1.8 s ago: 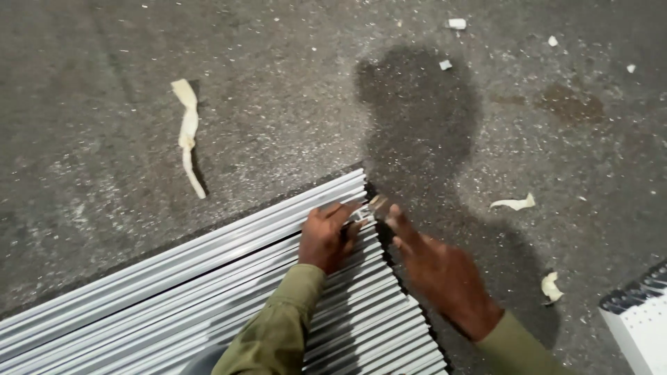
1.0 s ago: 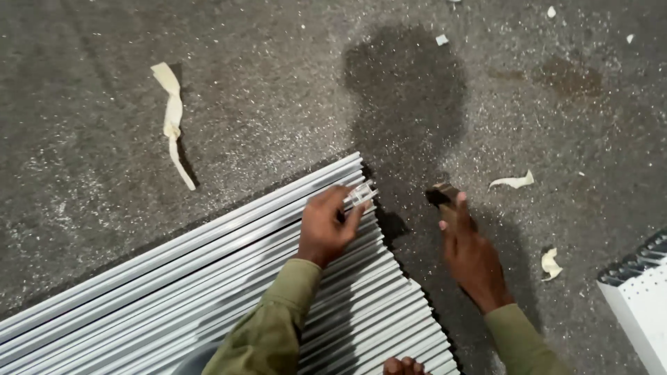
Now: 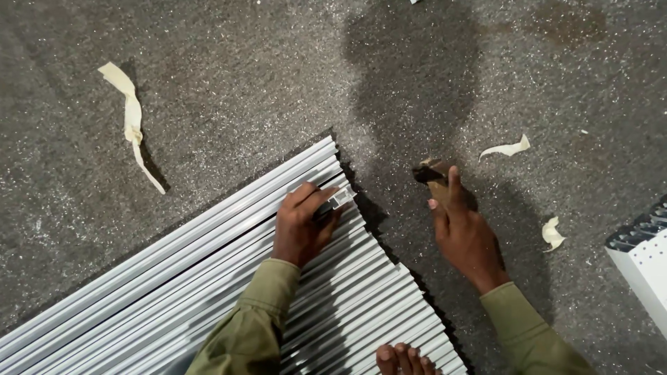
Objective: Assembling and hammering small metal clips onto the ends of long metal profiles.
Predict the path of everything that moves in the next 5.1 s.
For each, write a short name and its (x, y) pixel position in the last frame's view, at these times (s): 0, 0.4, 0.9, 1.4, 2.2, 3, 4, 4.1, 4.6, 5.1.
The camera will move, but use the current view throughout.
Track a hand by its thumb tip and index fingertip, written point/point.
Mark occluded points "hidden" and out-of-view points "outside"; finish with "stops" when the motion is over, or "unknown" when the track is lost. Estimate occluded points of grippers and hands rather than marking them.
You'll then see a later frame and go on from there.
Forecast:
wooden-handled hammer: (437, 185) (434, 184) (393, 196) (387, 182) (372, 212) (424, 200) (424, 198) stops
small metal clip: (338, 200) (334, 199) (340, 199) (341, 199) (337, 205) (344, 201) (327, 192) (332, 207) stops
left hand: (340, 215)/(337, 189) (343, 209)/(334, 191) (341, 212)/(336, 188) (337, 204)/(336, 188) (341, 211)/(333, 194) (338, 203)/(335, 194) (330, 198)/(313, 188) (341, 212)/(323, 209) (342, 219)/(335, 201) (341, 219)/(334, 199)
right hand: (433, 207)/(458, 165) (431, 207)/(455, 166) (397, 235)/(415, 195) (393, 229)/(411, 187) (383, 245)/(398, 200) (422, 221)/(440, 183) (421, 220)/(441, 180) (421, 218)/(442, 180) stops

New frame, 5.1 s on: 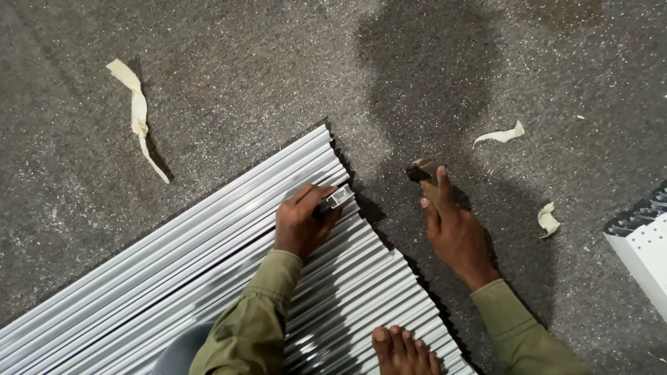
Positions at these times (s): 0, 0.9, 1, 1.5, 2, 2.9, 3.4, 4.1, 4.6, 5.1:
wooden-handled hammer: (427, 183) (364, 199) (359, 197) (366, 202) (389, 203) (426, 201) (425, 197) (425, 196) (368, 204) (375, 216)
small metal clip: (337, 199) (338, 202) (338, 202) (343, 200) (342, 200) (345, 211) (343, 207) (343, 208) (342, 210) (347, 205)
left hand: (343, 209)/(336, 189) (346, 209)/(338, 192) (344, 208)/(337, 191) (344, 210)/(336, 194) (344, 208)/(337, 193) (351, 218)/(342, 204) stops
right hand: (425, 205)/(448, 167) (377, 235)/(376, 197) (377, 233)/(370, 195) (383, 227)/(382, 187) (403, 233)/(413, 188) (424, 222)/(442, 183) (425, 220)/(444, 181) (425, 219)/(443, 181) (381, 242)/(386, 203) (391, 242)/(417, 202)

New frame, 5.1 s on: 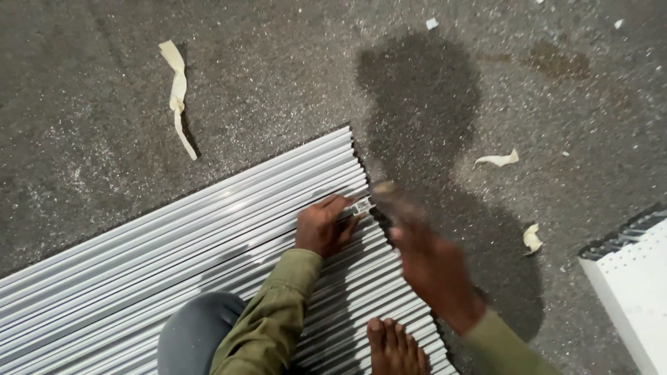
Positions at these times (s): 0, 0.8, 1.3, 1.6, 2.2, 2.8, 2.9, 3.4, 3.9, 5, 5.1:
wooden-handled hammer: (400, 208) (425, 214) (440, 219) (439, 218) (438, 216) (437, 216) (436, 216) (438, 216) (386, 211) (396, 213) (418, 209)
right hand: (409, 236)/(443, 197) (426, 237)/(443, 198) (437, 238)/(458, 205) (434, 236)/(458, 202) (433, 236)/(456, 203) (432, 236)/(457, 203) (432, 236)/(456, 204) (434, 236)/(456, 204) (390, 244)/(402, 207) (401, 241)/(415, 198) (415, 242)/(437, 202)

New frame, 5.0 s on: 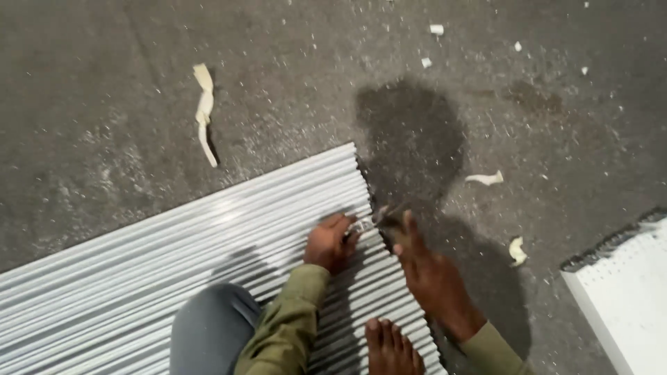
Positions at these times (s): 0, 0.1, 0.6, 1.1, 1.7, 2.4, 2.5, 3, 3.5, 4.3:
wooden-handled hammer: (396, 226) (417, 222) (447, 230) (446, 230) (450, 225) (450, 224) (450, 225) (448, 226) (388, 232) (381, 239)
small metal clip: (362, 226) (361, 230) (357, 227) (322, 200) (368, 236) (365, 235) (366, 235) (366, 234) (363, 236) (359, 240)
left hand: (359, 238)/(356, 224) (361, 236)/(356, 225) (361, 234)/(356, 225) (333, 202)/(323, 204) (370, 246)/(364, 229) (368, 244)/(364, 227) (368, 244)/(364, 227) (368, 244)/(363, 228) (365, 243)/(360, 229) (364, 243)/(357, 232)
right hand: (401, 253)/(414, 211) (414, 254)/(434, 216) (442, 248)/(463, 217) (441, 249)/(464, 217) (445, 241)/(471, 211) (445, 241)/(470, 212) (445, 241)/(470, 212) (444, 243)/(468, 213) (398, 263)/(402, 226) (385, 268)/(394, 231)

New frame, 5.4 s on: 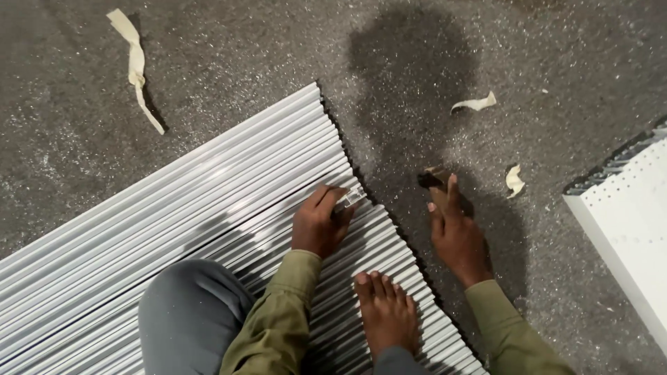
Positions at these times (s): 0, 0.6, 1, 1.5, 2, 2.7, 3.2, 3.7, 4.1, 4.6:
wooden-handled hammer: (438, 191) (436, 187) (434, 187) (434, 187) (417, 189) (376, 195) (369, 208) (446, 204) (451, 197) (454, 197)
small metal clip: (350, 198) (350, 196) (349, 198) (348, 197) (351, 198) (350, 195) (347, 205) (357, 193) (328, 174) (362, 200)
left hand: (354, 207)/(345, 192) (354, 206)/(347, 187) (354, 207)/(347, 189) (354, 206)/(346, 189) (354, 207)/(347, 189) (350, 201)/(348, 184) (345, 206)/(347, 189) (359, 204)/(354, 187) (335, 175)/(322, 170) (369, 205)/(359, 190)
right hand: (433, 211)/(459, 175) (432, 206)/(456, 174) (430, 207)/(454, 175) (428, 207)/(453, 174) (420, 218)/(438, 189) (386, 223)/(381, 192) (376, 244)/(389, 201) (441, 226)/(465, 192) (444, 216)/(472, 183) (449, 216)/(476, 185)

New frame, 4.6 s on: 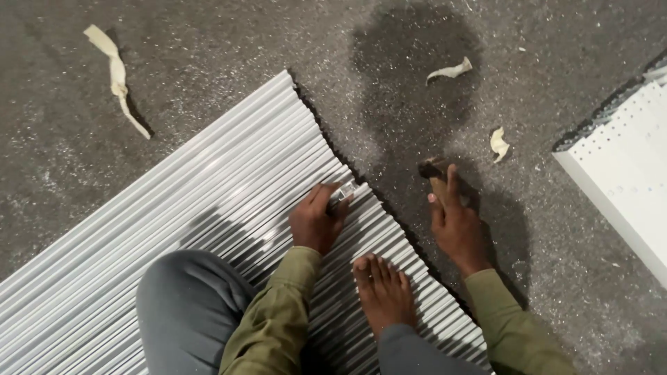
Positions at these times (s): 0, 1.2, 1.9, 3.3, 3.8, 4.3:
wooden-handled hammer: (437, 181) (369, 184) (396, 171) (435, 132) (471, 134) (471, 134)
right hand: (434, 201)/(456, 166) (378, 214)/(375, 177) (391, 211)/(397, 179) (397, 152)/(394, 119) (472, 127)/(475, 90) (389, 193)/(394, 179)

